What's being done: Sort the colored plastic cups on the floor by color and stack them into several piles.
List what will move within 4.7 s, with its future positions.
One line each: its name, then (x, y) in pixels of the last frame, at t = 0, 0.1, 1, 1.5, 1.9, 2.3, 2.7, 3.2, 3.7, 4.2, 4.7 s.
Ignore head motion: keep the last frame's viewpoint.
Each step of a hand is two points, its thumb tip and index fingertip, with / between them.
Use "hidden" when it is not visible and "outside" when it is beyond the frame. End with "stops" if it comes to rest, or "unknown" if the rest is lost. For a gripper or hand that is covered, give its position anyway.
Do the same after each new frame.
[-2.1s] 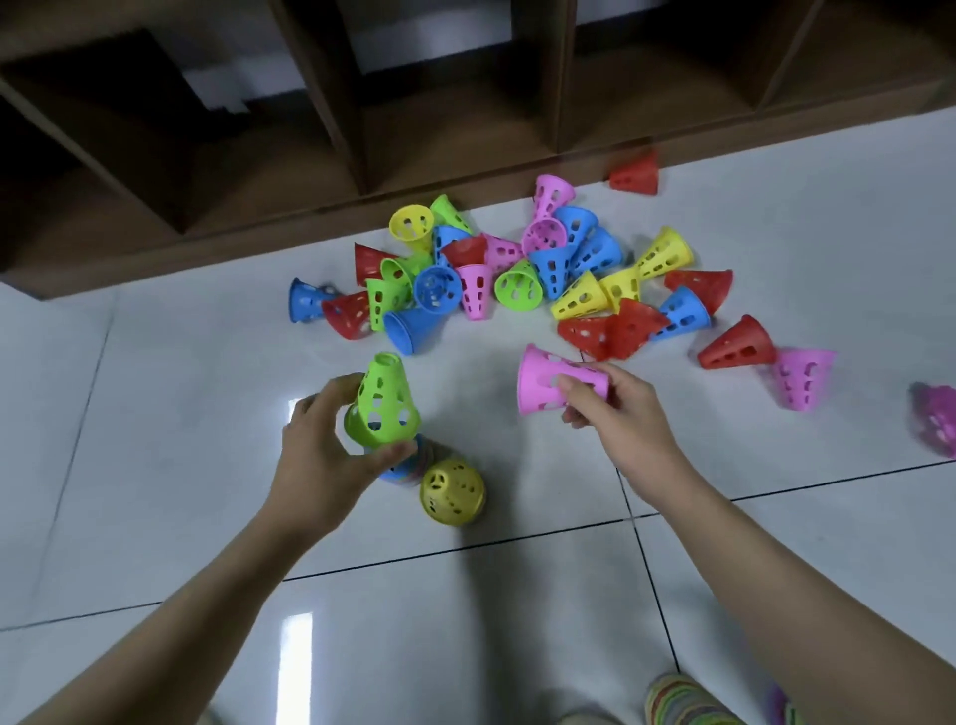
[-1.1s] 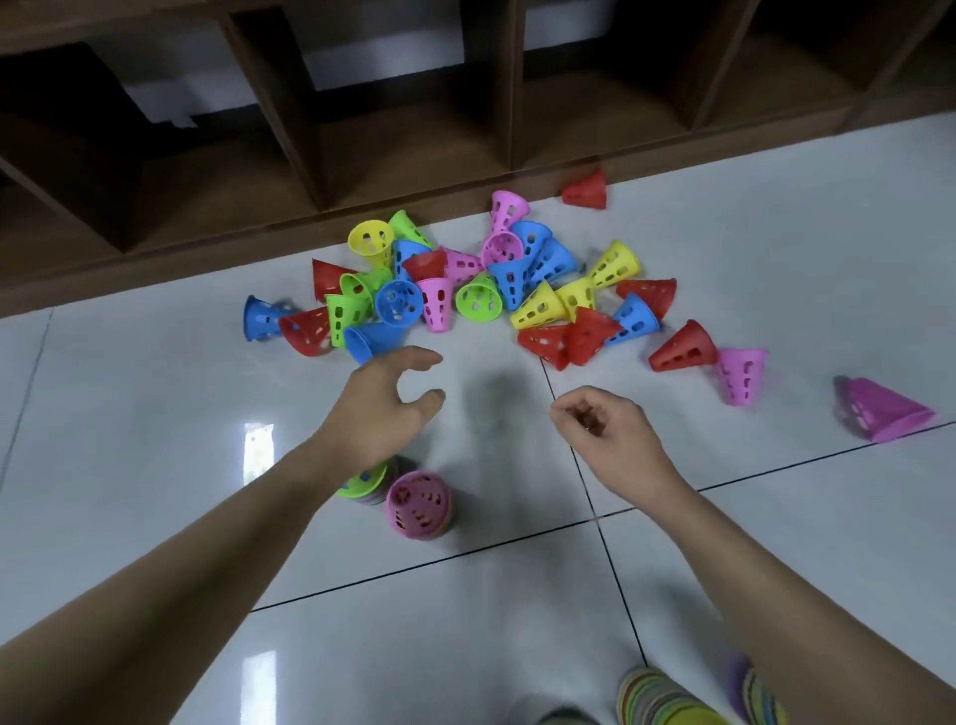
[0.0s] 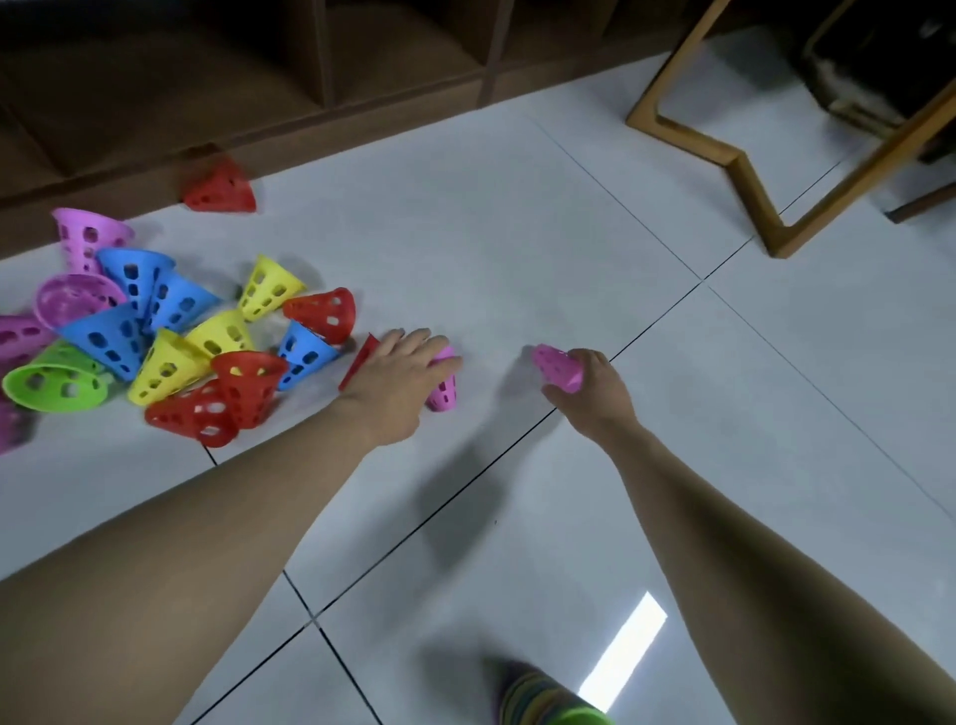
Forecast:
pink plastic cup: (442, 381) (440, 383) (126, 434) outside outside outside outside outside outside hidden hidden
pink plastic cup: (559, 368) (558, 370) (355, 368) outside outside outside outside outside outside outside hidden
red plastic cup: (360, 362) (360, 362) (360, 362) (360, 362) (360, 362) (360, 362) (321, 397) (327, 462) (174, 523) outside outside
red plastic cup: (191, 414) (191, 414) (191, 414) (191, 414) (191, 414) (191, 414) (191, 414) (233, 465) outside outside outside
left hand: (408, 400)/(460, 350) (405, 388)/(447, 357) (133, 477)/(122, 403) outside outside outside (129, 479)/(126, 396) (230, 493)/(213, 436) outside outside outside
right hand: (548, 389)/(570, 356) (548, 392)/(568, 360) (333, 389)/(342, 360) outside outside (213, 471)/(221, 450) (316, 419)/(333, 369) (308, 479)/(331, 473) (113, 535)/(157, 541) outside outside

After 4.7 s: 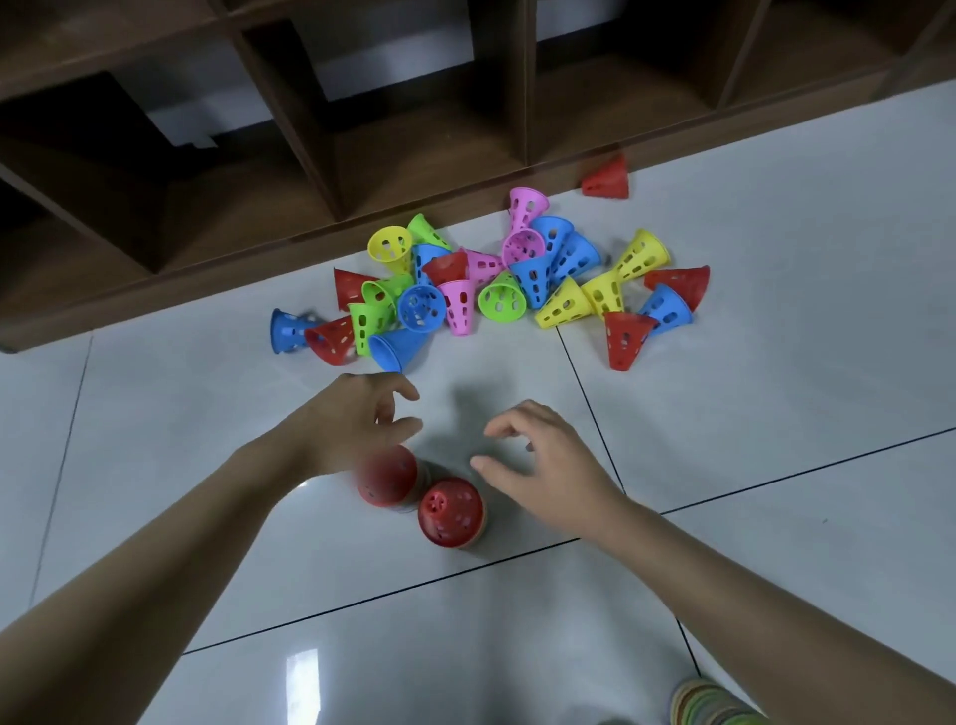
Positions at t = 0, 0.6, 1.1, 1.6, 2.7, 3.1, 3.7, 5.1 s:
red plastic cup: (626, 338) (626, 338) (620, 349) (610, 350) (448, 509) (453, 513) (453, 513) hidden
yellow plastic cup: (565, 305) (565, 305) (572, 344) (495, 389) (387, 471) (390, 476) hidden hidden
yellow plastic cup: (603, 293) (603, 293) (603, 293) (603, 293) (603, 293) (603, 293) (701, 441) (451, 510)
blue plastic cup: (665, 309) (665, 309) (665, 309) (665, 309) (665, 309) (665, 309) (677, 319) (376, 465)
left hand: (417, 421)/(416, 401) (555, 330)/(557, 277) (579, 361)/(571, 318) (506, 410)/(491, 345) (371, 466)/(364, 446) (440, 411)/(436, 400) (668, 337)/(687, 279) (378, 453)/(366, 417)
right hand: (474, 464)/(487, 442) (605, 362)/(637, 338) (599, 359)/(626, 339) (612, 342)/(607, 367) (448, 523)/(446, 482) (600, 370)/(602, 356) (694, 456)/(716, 438) (448, 487)/(452, 443)

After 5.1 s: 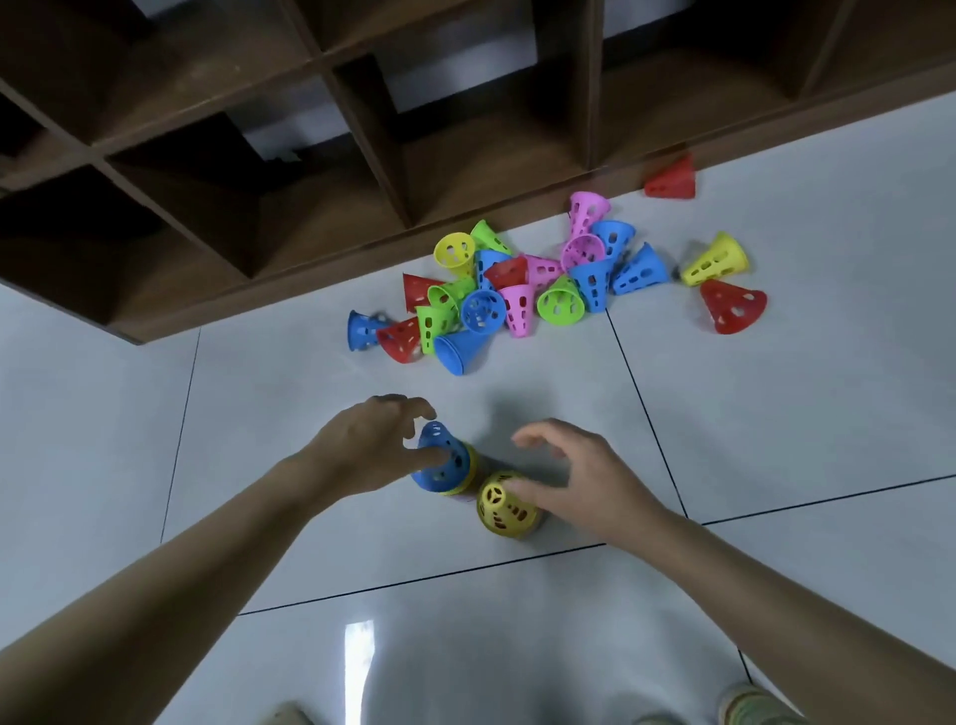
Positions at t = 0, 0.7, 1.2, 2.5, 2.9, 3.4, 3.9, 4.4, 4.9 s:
red plastic cup: (732, 306) (732, 306) (726, 304) (530, 443) (506, 500) stops
green plastic cup: (560, 302) (560, 302) (567, 303) (433, 394) (434, 439) (452, 466) stops
left hand: (444, 449)/(433, 415) (548, 356)/(538, 316) (575, 344)/(573, 284) (451, 402)/(437, 368) (444, 451)/(432, 422) (354, 398)/(354, 371) (286, 275)/(284, 218) (376, 329)/(369, 288) (399, 359)/(399, 342)
right hand: (508, 484)/(512, 444) (687, 353)/(722, 327) (706, 329)/(736, 291) (506, 449)/(517, 429) (479, 525)/(492, 483) (491, 450)/(498, 410) (400, 278)/(431, 215) (474, 298)/(490, 312) (448, 333)/(464, 348)

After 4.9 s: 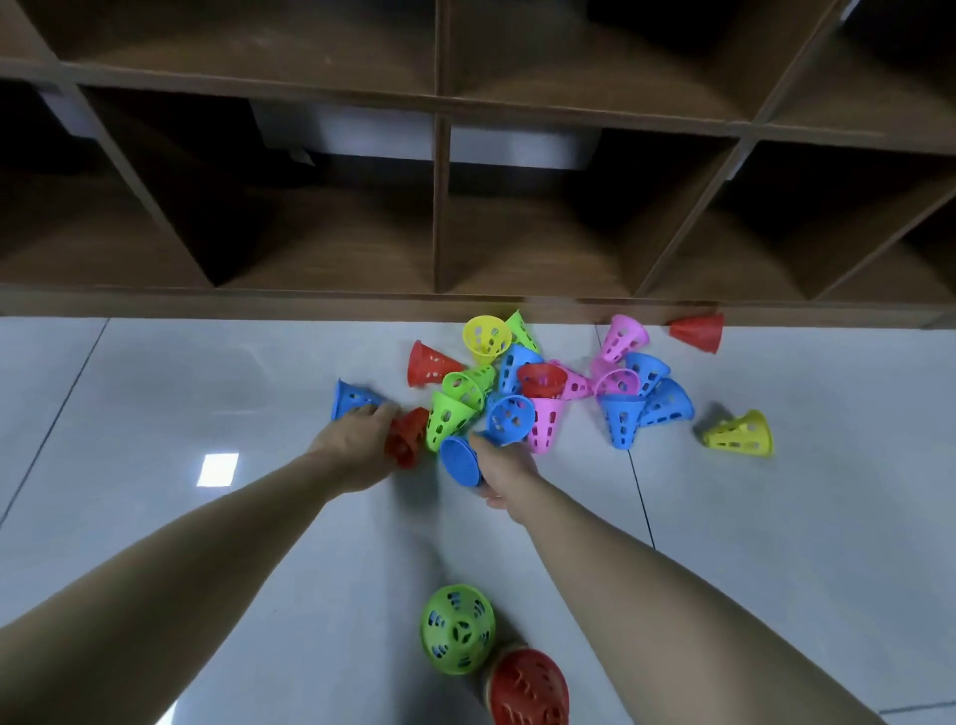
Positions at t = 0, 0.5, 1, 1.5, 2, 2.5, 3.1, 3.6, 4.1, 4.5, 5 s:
red plastic cup: (406, 437) (418, 452) (419, 473) (434, 606) (456, 625) (456, 625) (456, 625) (456, 625) (456, 625) hidden hidden
blue plastic cup: (465, 459) (489, 499) (555, 476) (543, 665) (526, 698) (526, 698) (526, 698) hidden hidden hidden hidden
green plastic cup: (447, 420) (447, 420) (447, 420) (447, 420) (447, 420) (447, 420) (475, 551) (490, 557) (494, 556) (461, 641) (461, 641)
blue plastic cup: hidden hidden (498, 513) (498, 513) (498, 513) (497, 523) (546, 561) (533, 688) (529, 701) stops
left hand: (400, 453)/(399, 426) (425, 478)/(406, 457) (435, 509)/(412, 490) (443, 687)/(451, 613) (452, 616)/(441, 584) (446, 529)/(402, 509) (482, 559)/(437, 578) (500, 575)/(472, 581) (488, 617)/(487, 565) (405, 631)/(438, 583) (350, 449)/(358, 375)
right hand: (469, 437)/(476, 454) (476, 481)/(491, 486) (558, 477)/(570, 482) (546, 723)/(551, 665) (548, 591)/(550, 567) (497, 559)/(489, 495) (556, 576)/(554, 550) outside/(540, 680) (571, 640)/(570, 609) (557, 586)/(557, 579) (553, 478)/(572, 454)

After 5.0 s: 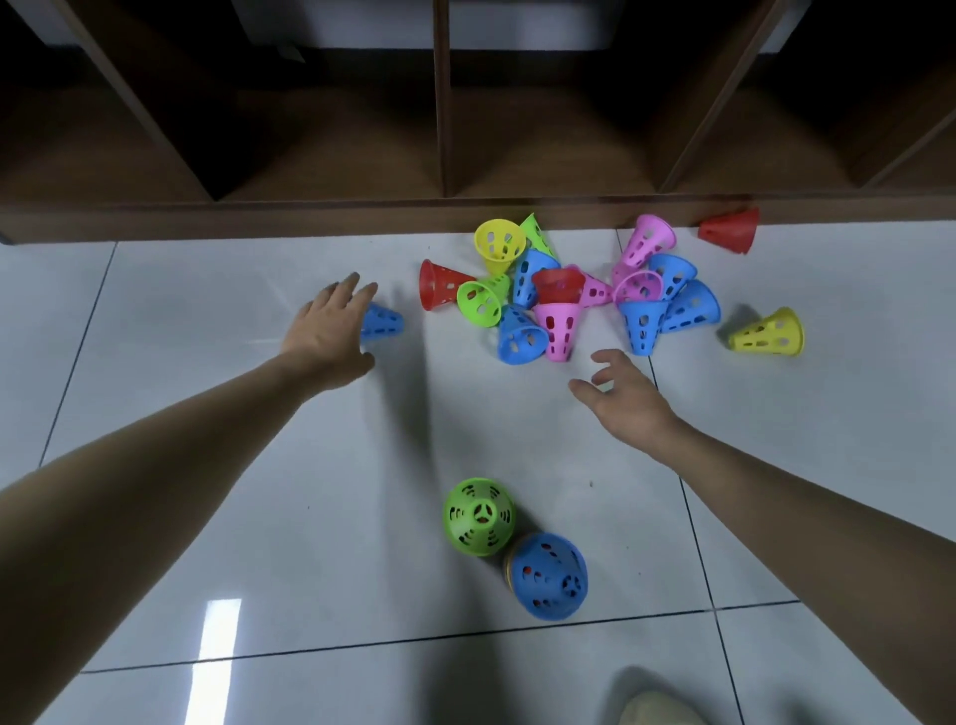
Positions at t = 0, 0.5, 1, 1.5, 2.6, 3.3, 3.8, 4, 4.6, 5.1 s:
yellow plastic cup: (769, 333) (769, 333) (769, 333) (769, 333) (769, 333) (769, 333) (769, 333) (769, 333) (737, 413) (720, 451)
blue plastic cup: (379, 321) (381, 353) (471, 442) (479, 503) (483, 522) (483, 522) hidden hidden hidden hidden
pink plastic cup: (557, 329) (557, 329) (534, 326) (526, 327) (552, 579) stops
blue plastic cup: (520, 338) (520, 338) (520, 338) (520, 338) (476, 372) (498, 397) (476, 515) stops
red plastic cup: (557, 286) (557, 286) (557, 286) (557, 286) (557, 286) (557, 286) (557, 286) (557, 286) (505, 411) (517, 393)
left hand: (367, 358)/(369, 284) (395, 374)/(377, 348) (485, 483)/(482, 428) (478, 538)/(498, 483) (471, 405)/(460, 353) (521, 426)/(519, 384) (503, 428)/(513, 431) (509, 442)/(534, 377) (526, 443)/(509, 393) (542, 415)/(540, 376)
right hand: (571, 377)/(591, 357) (557, 325)/(571, 338) (530, 329)/(545, 336) (509, 331)/(525, 338) (584, 611)/(573, 552) (584, 501)/(586, 491) (649, 442)/(653, 443) (694, 425)/(715, 392) (733, 395)/(763, 373) (742, 473)/(736, 437)

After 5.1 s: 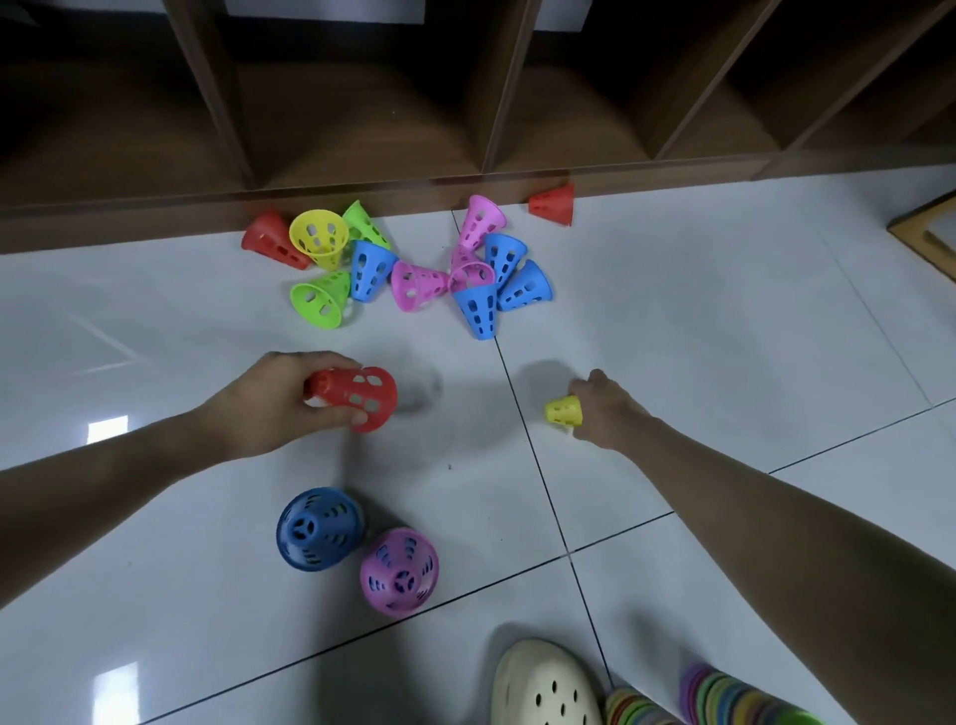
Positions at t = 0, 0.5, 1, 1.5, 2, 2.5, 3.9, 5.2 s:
yellow plastic cup: (565, 411) (478, 452) (399, 574) (399, 574) (399, 574) (399, 574) (399, 574) hidden
red plastic cup: (354, 395) (288, 487) (302, 546) (315, 532) (315, 532) (315, 532) hidden hidden
green plastic cup: (321, 299) (321, 299) (321, 299) (321, 299) (321, 299) (331, 311) (315, 530) (317, 537)
blue plastic cup: (476, 309) (476, 309) (476, 309) (476, 309) (476, 309) (470, 313) (381, 511) (392, 594)
left hand: (366, 417)/(365, 375) (295, 478)/(268, 474) (303, 587)/(271, 545) (291, 474)/(279, 498) (312, 345)/(300, 302) (341, 333)/(326, 303) (266, 586)/(302, 519) (324, 314)/(323, 249)
right hand: (580, 428)/(574, 397) (459, 468)/(481, 467) (384, 579)/(391, 532) (470, 425)/(471, 422) (483, 369)/(495, 319) (464, 336)/(468, 293) (370, 547)/(367, 506) (436, 339)/(437, 340)

